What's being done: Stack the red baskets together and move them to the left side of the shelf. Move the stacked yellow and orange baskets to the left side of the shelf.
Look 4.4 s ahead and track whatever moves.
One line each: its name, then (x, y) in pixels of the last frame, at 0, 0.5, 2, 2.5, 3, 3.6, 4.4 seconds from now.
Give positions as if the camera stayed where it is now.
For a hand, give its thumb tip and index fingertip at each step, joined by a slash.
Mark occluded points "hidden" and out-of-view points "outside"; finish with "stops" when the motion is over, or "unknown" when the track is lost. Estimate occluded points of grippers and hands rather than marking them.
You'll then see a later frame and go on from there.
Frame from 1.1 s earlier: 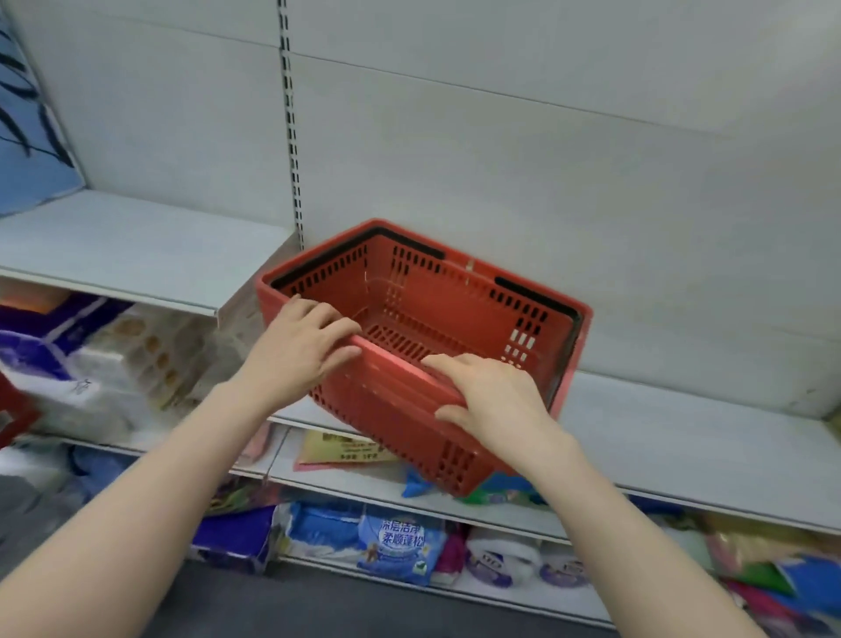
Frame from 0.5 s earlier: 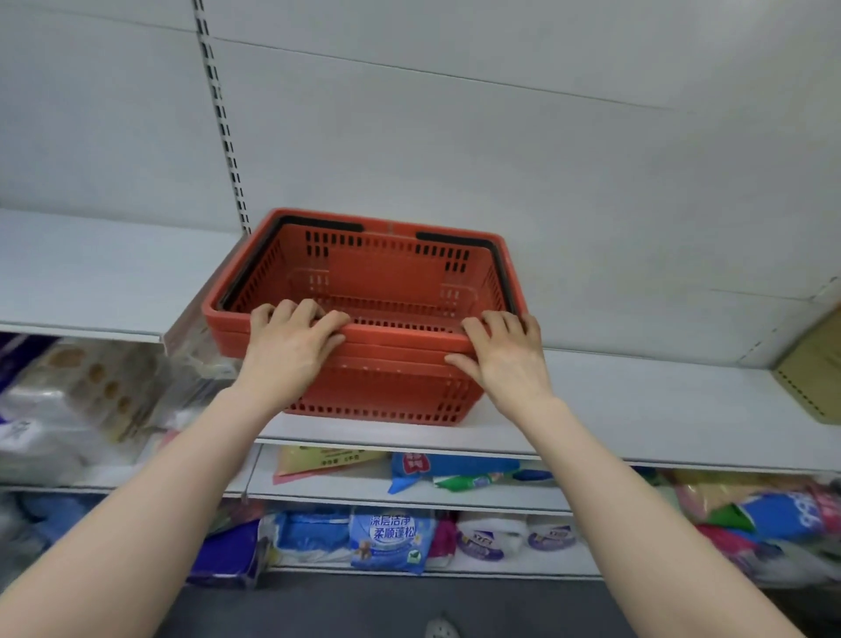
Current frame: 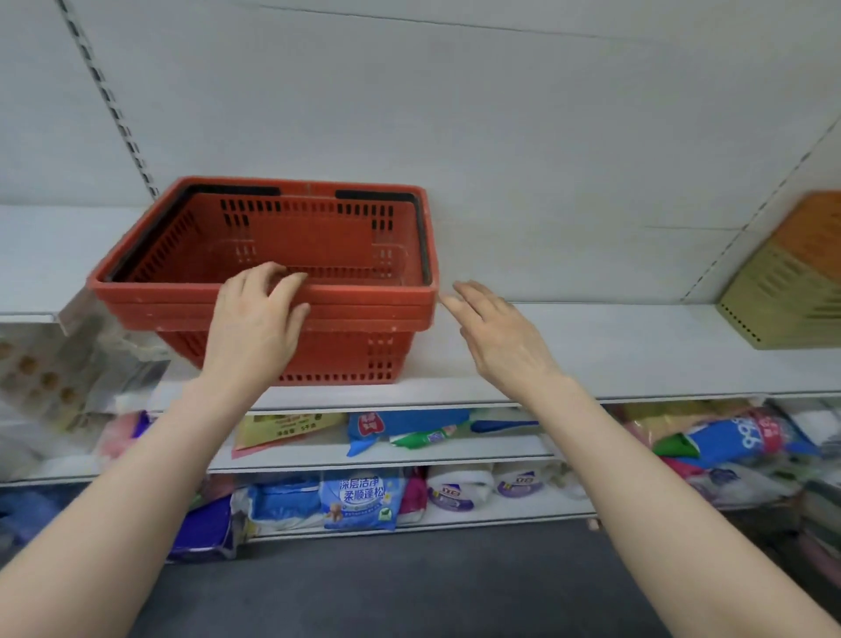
stack of yellow and orange baskets: (795, 276) (795, 276) (730, 269) (779, 277) (797, 243) (654, 211) (282, 128)
left hand: (300, 305)/(294, 279) (696, 389)/(693, 360) (838, 310)/(801, 287) outside outside outside (425, 233)/(236, 225)
right hand: (473, 331)/(451, 296) outside/(840, 399) outside outside outside outside (516, 113)/(471, 86)

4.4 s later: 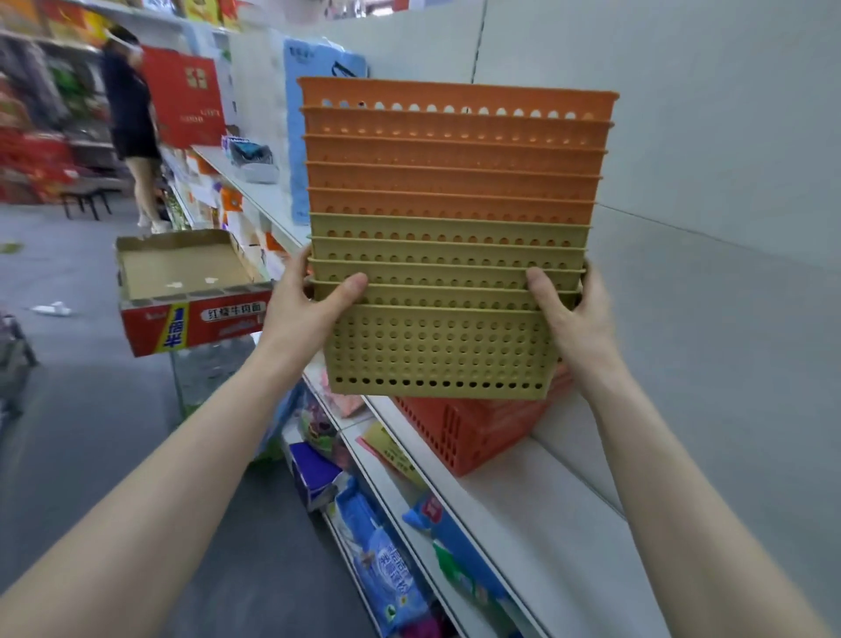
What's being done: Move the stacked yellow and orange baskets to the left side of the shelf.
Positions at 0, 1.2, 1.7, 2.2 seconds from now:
stack of yellow and orange baskets: (449, 237) (357, 178) (351, 184) (368, 185)
left hand: (366, 270)/(328, 238) (313, 192)/(313, 174) (321, 197)/(321, 180) (347, 207)/(346, 183)
right hand: (530, 266)/(554, 251) (376, 210)/(402, 197) (362, 218)/(396, 208) (372, 219)/(401, 203)

